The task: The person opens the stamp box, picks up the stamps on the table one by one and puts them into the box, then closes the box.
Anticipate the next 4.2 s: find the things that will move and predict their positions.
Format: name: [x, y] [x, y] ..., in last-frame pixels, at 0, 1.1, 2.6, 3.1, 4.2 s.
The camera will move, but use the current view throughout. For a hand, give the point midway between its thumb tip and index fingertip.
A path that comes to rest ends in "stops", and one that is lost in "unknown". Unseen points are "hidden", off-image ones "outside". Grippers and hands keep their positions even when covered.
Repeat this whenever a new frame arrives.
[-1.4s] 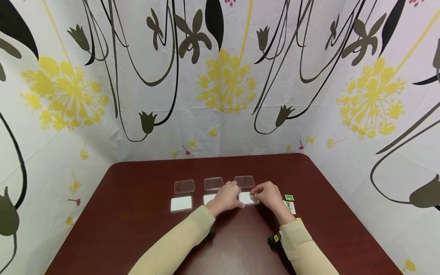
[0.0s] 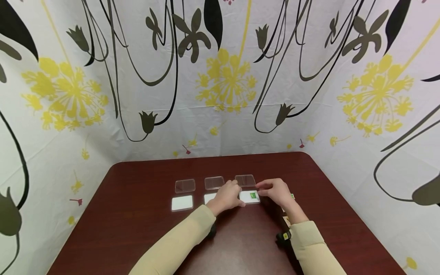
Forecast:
small green stamp: hidden [290, 196] [285, 192] [273, 192] [252, 192]
right hand: [262, 189] [294, 193] [292, 190] [279, 189] [257, 189]

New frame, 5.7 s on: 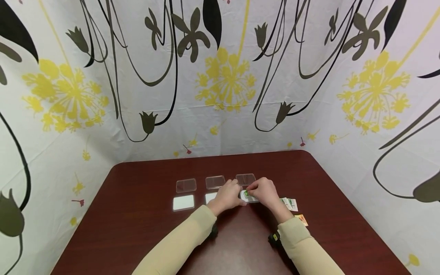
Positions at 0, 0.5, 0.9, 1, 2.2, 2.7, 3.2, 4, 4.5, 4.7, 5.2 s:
left hand: [247, 200] [248, 201] [247, 202] [247, 202] [249, 197] [239, 196] [226, 199] [217, 199] [215, 200] stops
right hand: [252, 192] [251, 194] [251, 194] [251, 194] [257, 187] [271, 185] [286, 195] [287, 205] [287, 205] [287, 205] [287, 197]

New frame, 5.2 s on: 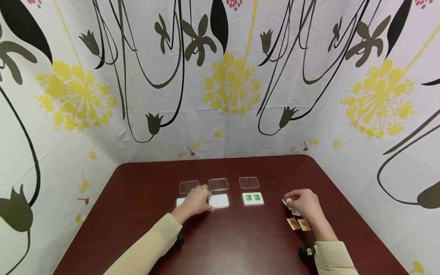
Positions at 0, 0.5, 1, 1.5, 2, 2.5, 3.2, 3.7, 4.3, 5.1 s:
white stamp with green print: [287, 202] [280, 196] [263, 194] [244, 192] [228, 197] [225, 199] stops
right hand: [290, 200] [284, 195] [267, 194] [247, 190] [232, 194] [228, 198] [227, 198] [227, 199] [226, 199] [232, 188]

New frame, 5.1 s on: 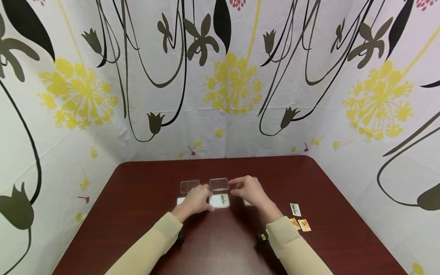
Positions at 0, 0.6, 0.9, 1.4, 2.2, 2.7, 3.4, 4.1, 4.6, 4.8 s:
white stamp with green print: [295, 209] [295, 209] [295, 209] [295, 209] [295, 207] [293, 206] [294, 195] [276, 192] [250, 192] [243, 194]
right hand: [234, 188] [262, 183] [287, 184] [299, 205] [296, 208] [297, 208] [296, 193] [280, 188] [254, 191] [246, 192]

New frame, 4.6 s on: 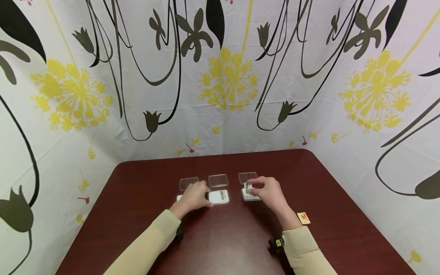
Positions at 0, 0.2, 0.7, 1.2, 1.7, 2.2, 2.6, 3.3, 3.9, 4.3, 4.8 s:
white stamp with green print: [248, 188] [241, 190] [222, 193] [216, 195] stops
left hand: [216, 199] [216, 199] [216, 199] [216, 199] [215, 200] [215, 200] [215, 200] [215, 200] [209, 193] [201, 197] [192, 200]
right hand: [252, 187] [245, 188] [226, 188] [220, 191] [219, 192] [219, 193] [219, 193] [223, 183] [249, 182] [272, 184] [294, 203]

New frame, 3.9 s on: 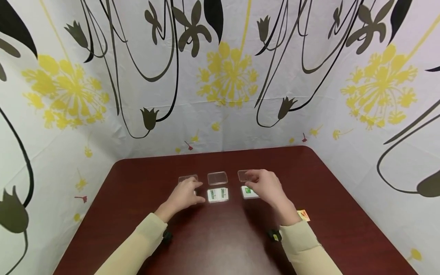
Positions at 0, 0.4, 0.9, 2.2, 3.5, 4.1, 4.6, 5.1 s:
orange and yellow stamp: [293, 215] [293, 215] [293, 215] [292, 213] [289, 203] [273, 193] [247, 183] [216, 182]
left hand: [208, 192] [200, 195] [190, 198] [188, 198] [187, 198] [184, 198] stops
right hand: [249, 180] [272, 183] [294, 201] [295, 215] [291, 201] [275, 191] [250, 182] [218, 181]

